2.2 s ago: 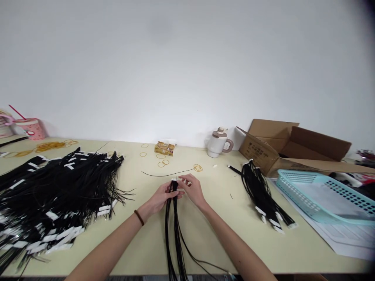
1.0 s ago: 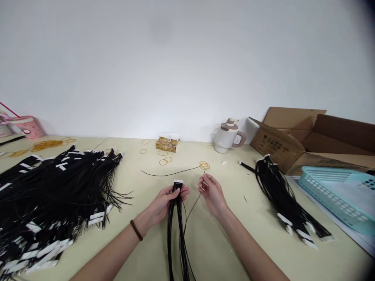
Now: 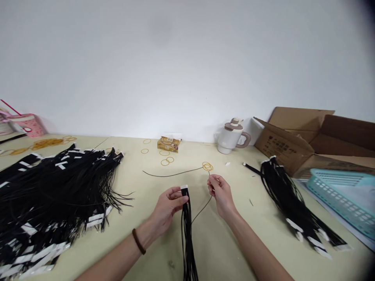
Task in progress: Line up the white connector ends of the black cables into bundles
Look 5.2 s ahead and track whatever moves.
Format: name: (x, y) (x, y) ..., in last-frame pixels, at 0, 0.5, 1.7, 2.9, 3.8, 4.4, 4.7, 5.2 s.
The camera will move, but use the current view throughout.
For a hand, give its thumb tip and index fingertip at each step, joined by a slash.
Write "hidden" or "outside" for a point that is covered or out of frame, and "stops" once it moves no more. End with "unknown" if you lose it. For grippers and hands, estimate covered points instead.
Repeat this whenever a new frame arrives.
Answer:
black cable bundle with white connectors: (187, 230) (186, 228) (191, 238) (192, 249) (183, 247) (175, 243) (176, 236) (179, 241)
single thin black wire: (199, 212) (198, 208) (177, 220) (178, 221) (191, 214) (218, 170) (225, 170) (189, 173)
left hand: (188, 198)/(184, 189) (187, 196)/(179, 192) (184, 190)/(186, 187) (186, 192)/(185, 191) (186, 196)/(186, 187) (163, 178)/(164, 176) (159, 176)/(159, 175) (166, 182)/(165, 181)
right hand: (209, 176)/(210, 178) (205, 177)/(206, 179) (189, 190)/(186, 192) (190, 192)/(188, 192) (214, 175)/(212, 175) (256, 171)/(241, 175) (247, 170)/(234, 172) (201, 177)/(193, 176)

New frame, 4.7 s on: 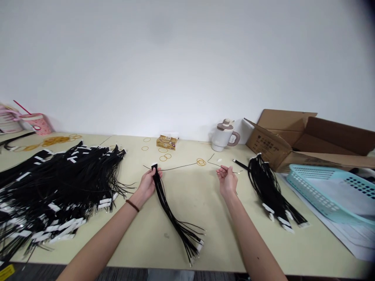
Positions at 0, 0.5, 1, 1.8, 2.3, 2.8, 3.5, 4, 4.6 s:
black cable bundle with white connectors: (171, 217) (174, 220) (175, 223) (179, 234) (183, 241) (184, 244) stops
single thin black wire: (216, 165) (183, 167) (164, 143) (168, 168) stops
left hand: (157, 169)/(158, 169) (164, 174)/(163, 174) (165, 175)/(164, 174) (171, 176)/(174, 176) (179, 182)/(180, 179) (180, 182)/(180, 180) (181, 186)/(180, 185) (181, 185)/(180, 185) (180, 183)/(179, 185)
right hand: (232, 164)/(222, 167) (192, 169)/(186, 168) (184, 138)/(179, 139) (182, 175)/(181, 175) (183, 178)/(180, 180) (183, 178)/(180, 180) (183, 179)/(181, 180) (184, 181)/(181, 181) (181, 186)/(180, 184)

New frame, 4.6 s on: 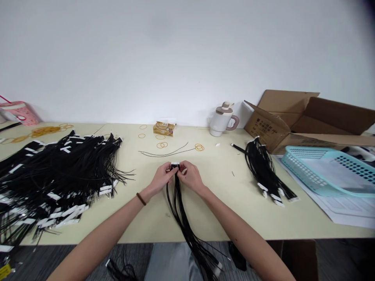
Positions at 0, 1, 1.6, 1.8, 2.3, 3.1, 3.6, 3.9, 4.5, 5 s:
black cable bundle with white connectors: (183, 222) (180, 176) (179, 175) (180, 177) (172, 172) (165, 174) (163, 175) (158, 174) (154, 170) (153, 169)
left hand: (178, 168)/(177, 170) (160, 158)/(154, 162) (157, 156)/(159, 154) (162, 166)/(165, 159) (154, 149)/(156, 159) (142, 144)/(142, 157) (140, 145)/(140, 158) (125, 143)/(133, 157) (132, 145)/(138, 159) (126, 143)/(134, 158)
right hand: (179, 171)/(178, 169) (196, 165)/(191, 165) (193, 164)/(189, 164) (188, 166)/(185, 166) (195, 160)/(189, 160) (192, 157)/(188, 163) (191, 159)/(188, 163) (178, 173)/(181, 178) (174, 171)/(178, 176) (181, 169)/(180, 171)

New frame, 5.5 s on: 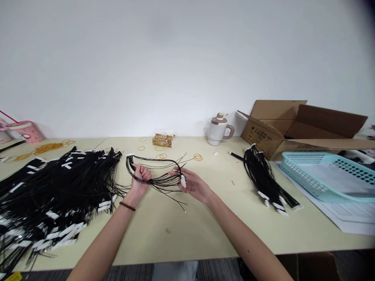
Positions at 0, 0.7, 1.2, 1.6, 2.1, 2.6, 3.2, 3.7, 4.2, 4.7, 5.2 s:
black cable bundle with white connectors: (157, 180) (158, 178) (158, 181) (160, 181) (162, 182) (177, 216) (181, 220) (182, 211) (177, 220) (181, 220) (183, 220)
left hand: (137, 160)/(141, 172) (139, 159)/(142, 173) (144, 159)/(146, 171) (144, 159)/(147, 171) (151, 163)/(147, 167) (168, 173)/(174, 182) (173, 177)/(179, 190) (177, 179)/(184, 178) (172, 180)/(176, 178) (172, 181)/(173, 189) (175, 183)/(174, 189)
right hand: (185, 176)/(176, 169) (190, 174)/(182, 164) (189, 167)/(185, 173) (186, 182)/(189, 180) (210, 156)/(206, 160) (189, 168)/(185, 172) (177, 176)/(172, 172) (187, 169)/(183, 176) (178, 177)/(178, 185) (177, 180)/(178, 183) (176, 181)/(176, 183)

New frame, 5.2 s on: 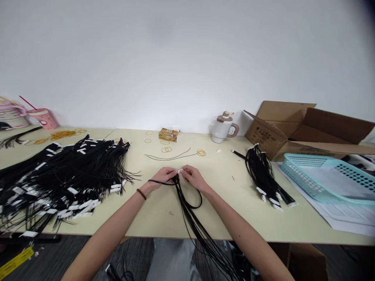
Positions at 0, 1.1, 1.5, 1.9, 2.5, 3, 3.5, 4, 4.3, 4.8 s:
black cable bundle with white connectors: (185, 205) (187, 193) (185, 185) (186, 189) (185, 184) (185, 186) (184, 184) (182, 180) (179, 180) (180, 183)
left hand: (179, 172)/(177, 178) (180, 173)/(181, 173) (176, 166)/(177, 167) (181, 171)/(181, 174) (178, 169)/(178, 169) (177, 168)/(177, 169) (177, 168)/(177, 169) (174, 165)/(174, 166) (173, 165)/(173, 166) (175, 168)/(177, 168)
right hand: (180, 171)/(179, 173) (193, 161)/(193, 154) (190, 167)/(186, 158) (191, 167)/(187, 158) (189, 171)/(183, 166) (184, 177)/(177, 173) (182, 177)/(176, 173) (184, 169)/(180, 167) (208, 153)/(205, 155) (194, 165)/(191, 165)

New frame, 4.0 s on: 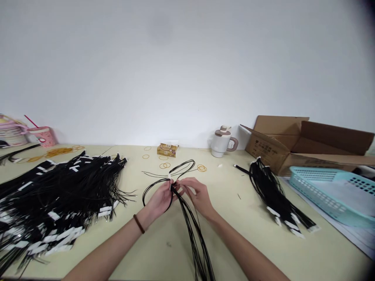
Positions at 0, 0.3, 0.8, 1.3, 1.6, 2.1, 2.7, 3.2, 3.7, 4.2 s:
black cable bundle with white connectors: (182, 200) (179, 200) (180, 203) (179, 201) (179, 201) (180, 203) (182, 209) (182, 213) (183, 209) (182, 209)
left hand: (173, 182)/(173, 182) (172, 181)/(172, 183) (174, 185)/(176, 186) (173, 185)/(174, 184) (173, 185)/(174, 185) (174, 185)/(175, 185) (178, 187)/(182, 191) (182, 190)/(186, 197) (178, 187)/(178, 188) (178, 188)/(178, 190)
right hand: (184, 186)/(179, 184) (209, 168)/(206, 169) (194, 181)/(191, 181) (192, 185)/(191, 187) (192, 185)/(192, 187) (190, 186)/(189, 187) (186, 185)/(186, 187) (185, 188)/(184, 193) (182, 197)/(176, 197) (180, 199)/(174, 198)

